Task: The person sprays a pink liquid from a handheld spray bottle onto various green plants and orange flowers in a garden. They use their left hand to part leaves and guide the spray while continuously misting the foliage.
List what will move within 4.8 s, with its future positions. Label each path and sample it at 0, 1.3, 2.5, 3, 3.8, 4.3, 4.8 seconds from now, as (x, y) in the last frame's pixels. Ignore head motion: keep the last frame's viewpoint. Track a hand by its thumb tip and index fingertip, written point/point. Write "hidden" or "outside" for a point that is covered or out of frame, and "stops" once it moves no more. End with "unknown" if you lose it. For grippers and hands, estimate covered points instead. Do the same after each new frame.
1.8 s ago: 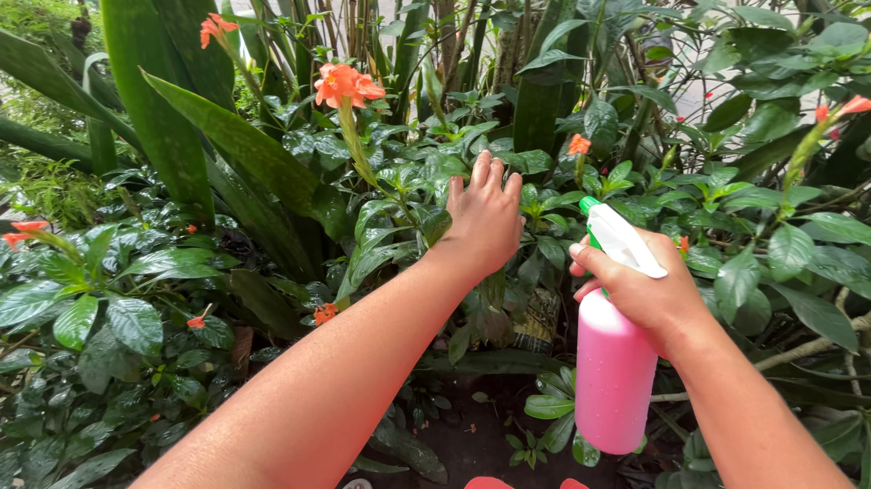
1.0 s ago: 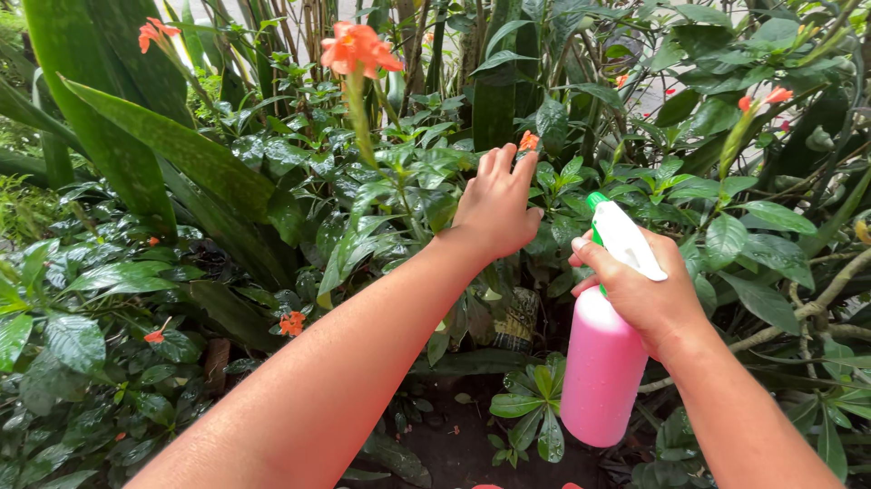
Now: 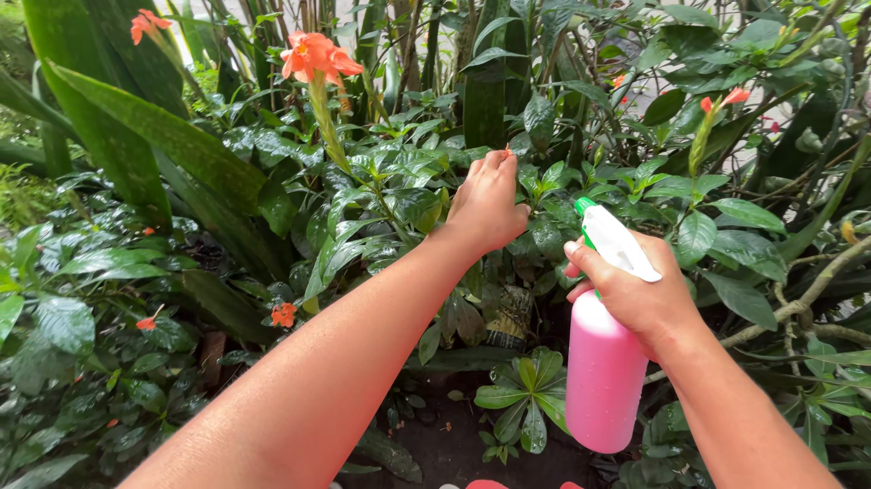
pink spray bottle: (607, 340) (573, 333) (457, 314) (424, 316) (398, 313) (400, 304) (402, 293)
left hand: (522, 212)/(509, 156) (486, 226)/(474, 170) (358, 227)/(372, 188) (305, 203)/(317, 144) (324, 200)/(289, 157) (313, 200)/(322, 188) (290, 213)/(284, 151)
right hand: (571, 250)/(572, 254) (532, 250)/(538, 254) (412, 246)/(425, 245) (369, 251)/(384, 248) (346, 250)/(363, 246) (343, 243)/(355, 242) (346, 230)/(363, 234)

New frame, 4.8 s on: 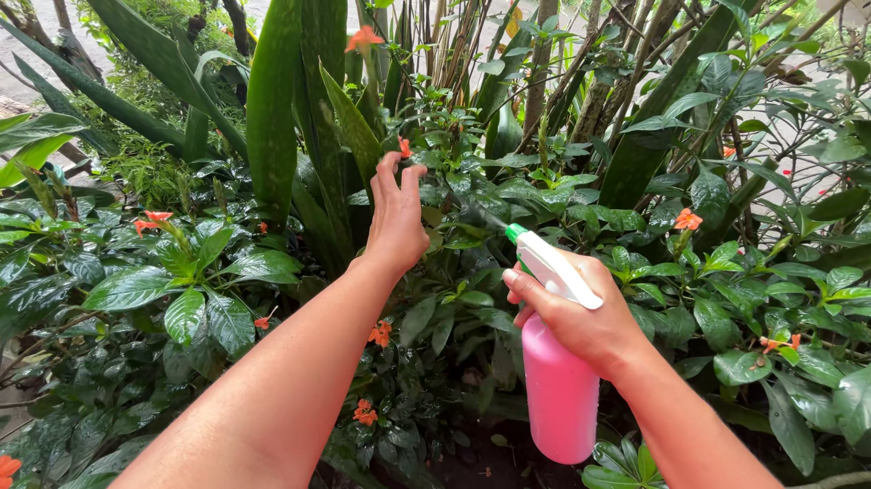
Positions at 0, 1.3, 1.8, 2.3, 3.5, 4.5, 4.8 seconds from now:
pink spray bottle: (559, 355) (542, 345) (546, 353) (543, 359) (545, 369) (560, 351) (564, 357)
left hand: (410, 233)/(422, 172) (405, 232)/(408, 194) (461, 192)/(418, 151) (432, 204)/(420, 157) (445, 221)/(440, 139) (482, 218)/(479, 170) (469, 221)/(467, 171)
right hand: (508, 277)/(514, 280) (498, 272)/(502, 265) (506, 277)/(507, 266) (495, 274)/(499, 270) (496, 294)/(500, 292) (528, 262)/(528, 259) (526, 271)/(528, 271)

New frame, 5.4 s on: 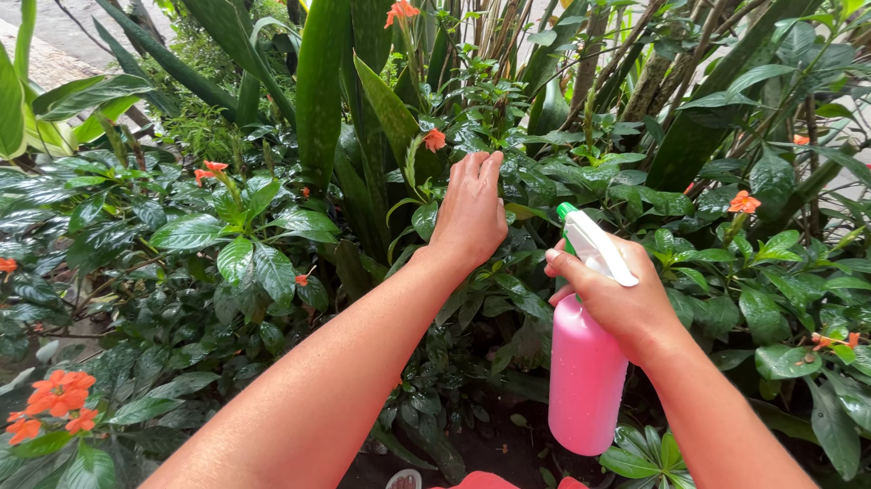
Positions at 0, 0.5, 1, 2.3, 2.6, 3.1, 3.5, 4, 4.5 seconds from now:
pink spray bottle: (589, 341) (579, 326) (554, 332) (427, 353) (387, 360) (337, 348) (357, 352) (398, 351) (382, 338)
left hand: (493, 205)/(496, 154) (460, 215)/(476, 156) (454, 197)/(444, 165) (283, 236)/(271, 208) (253, 241)/(231, 217) (252, 238)/(255, 175) (276, 240)/(254, 195) (275, 255)/(248, 203) (286, 239)/(247, 200)
right hand: (550, 256)/(554, 256) (548, 239)/(550, 239) (512, 248)/(515, 243) (361, 284)/(374, 281) (311, 286)/(328, 287) (268, 287)/(288, 288) (288, 285)/(306, 286) (327, 285)/(342, 282) (314, 274)/(323, 273)

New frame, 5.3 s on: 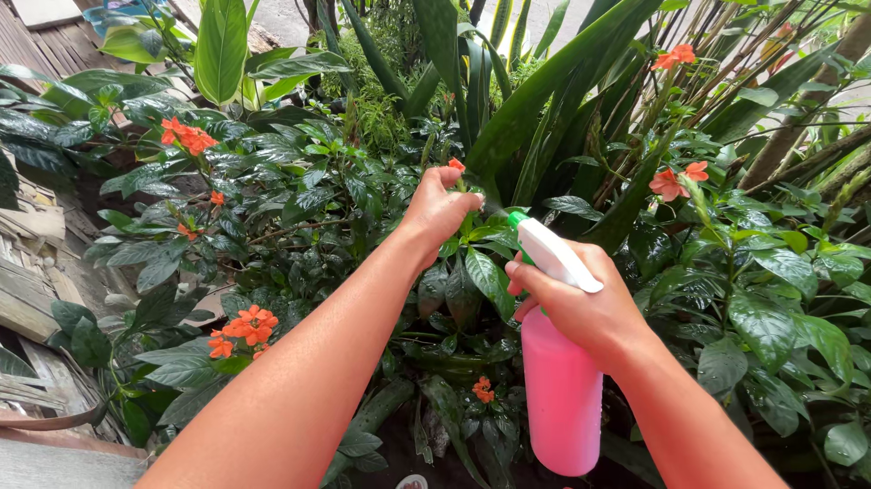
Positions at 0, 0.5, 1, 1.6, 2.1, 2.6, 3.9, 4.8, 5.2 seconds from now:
pink spray bottle: (561, 353) (552, 331) (565, 343) (562, 351) (554, 341) (546, 343) (556, 328) (551, 338) (549, 320)
left hand: (480, 199)/(454, 174) (452, 193)/(434, 183) (429, 198)/(429, 183) (434, 185)/(430, 174) (421, 190)/(406, 168) (404, 180)/(397, 166) (411, 175)/(408, 161) (409, 167)/(404, 154) (406, 168)/(399, 155)
right hand: (512, 269)/(517, 273) (505, 251)/(510, 253) (514, 268)/(523, 271) (507, 279)/(514, 281) (507, 267)/(510, 267) (494, 269)/(500, 271) (515, 243)/(521, 247) (488, 266)/(499, 274) (501, 244)/(506, 243)

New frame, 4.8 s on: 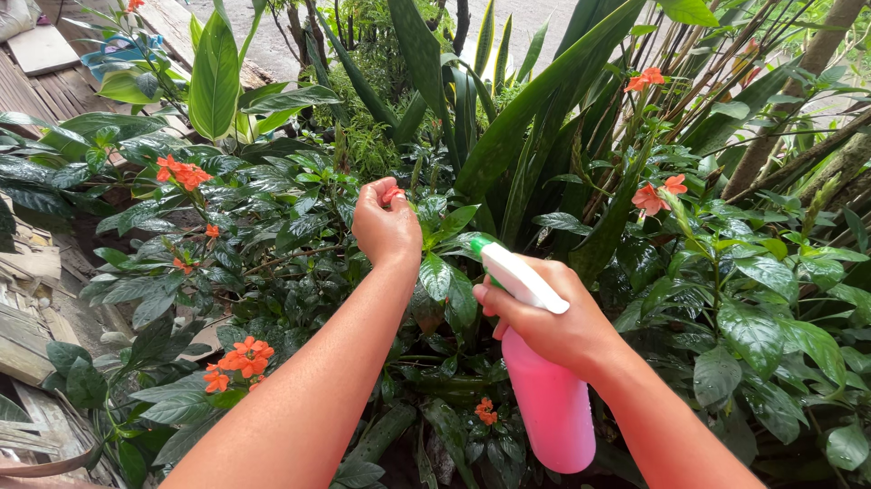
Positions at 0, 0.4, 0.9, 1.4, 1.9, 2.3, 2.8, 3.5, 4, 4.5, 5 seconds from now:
pink spray bottle: (542, 361) (538, 343) (527, 342) (530, 338) (524, 325) (528, 334) (532, 332) (545, 346) (551, 349) (545, 353) (531, 349)
left hand: (397, 199)/(392, 186) (394, 200)/(387, 188) (393, 198)/(393, 194) (400, 193)/(399, 196) (395, 194)/(395, 193) (394, 196)/(396, 189) (392, 203)/(364, 199) (405, 205)/(406, 211) (398, 214)/(402, 215) (394, 205)/(394, 217) (377, 204)/(378, 208)
right hand: (476, 293)/(488, 300) (487, 271)/(493, 269) (473, 277)/(480, 276) (473, 277)/(481, 280) (473, 264)/(480, 265) (472, 272)/(481, 275) (479, 269)/(485, 271) (487, 278)/(494, 278) (498, 277)/(503, 280) (484, 281)/(493, 285) (467, 278)/(477, 286)

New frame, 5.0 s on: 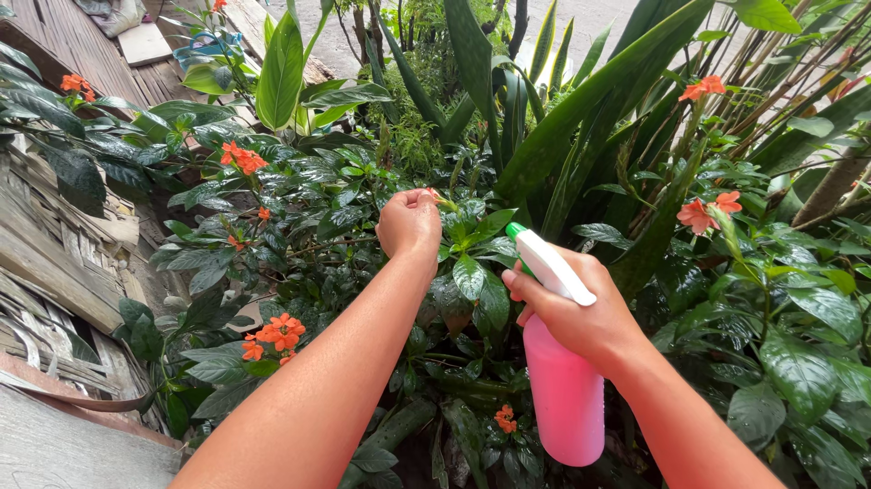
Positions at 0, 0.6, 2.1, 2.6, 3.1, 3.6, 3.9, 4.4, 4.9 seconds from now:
pink spray bottle: (563, 353) (570, 363) (616, 383) (622, 389) (596, 378) (597, 366) (612, 365) (669, 383) (677, 366)
left hand: (426, 197)/(426, 201) (452, 201)/(451, 202) (495, 219)/(485, 210) (498, 219)/(486, 213) (491, 201)/(478, 202) (461, 205)/(438, 190) (454, 220)/(459, 203) (480, 214)/(478, 189) (504, 210)/(473, 174)
right hand: (505, 275)/(515, 284) (511, 287)/(520, 295) (567, 298)/(572, 299) (571, 299)/(577, 303) (547, 290)/(544, 291) (539, 278)/(541, 277) (553, 289)/(558, 290) (607, 304)/(608, 305) (624, 291)/(624, 286)

